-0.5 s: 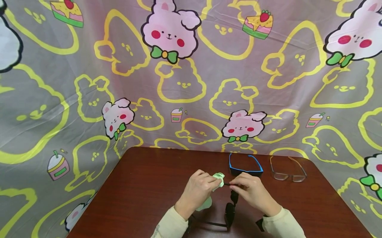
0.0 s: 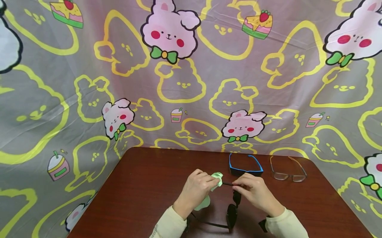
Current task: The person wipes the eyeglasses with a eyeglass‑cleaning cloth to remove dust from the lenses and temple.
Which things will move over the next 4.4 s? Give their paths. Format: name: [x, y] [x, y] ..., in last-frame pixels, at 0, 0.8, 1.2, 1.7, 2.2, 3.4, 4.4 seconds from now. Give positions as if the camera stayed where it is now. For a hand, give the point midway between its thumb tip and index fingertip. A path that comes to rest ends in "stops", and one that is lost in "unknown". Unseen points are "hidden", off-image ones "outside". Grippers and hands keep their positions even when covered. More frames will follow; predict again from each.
black sunglasses: [233, 207] [236, 208] [236, 210] [239, 210] [242, 211] [256, 212] [270, 214]
light green cleaning cloth: [208, 192] [206, 192] [206, 191] [204, 190] [203, 192] [191, 192] [188, 201]
left hand: [216, 183] [214, 181] [214, 181] [211, 179] [211, 181] [197, 180] [189, 185]
right hand: [233, 188] [236, 188] [238, 188] [240, 187] [242, 188] [264, 189] [287, 201]

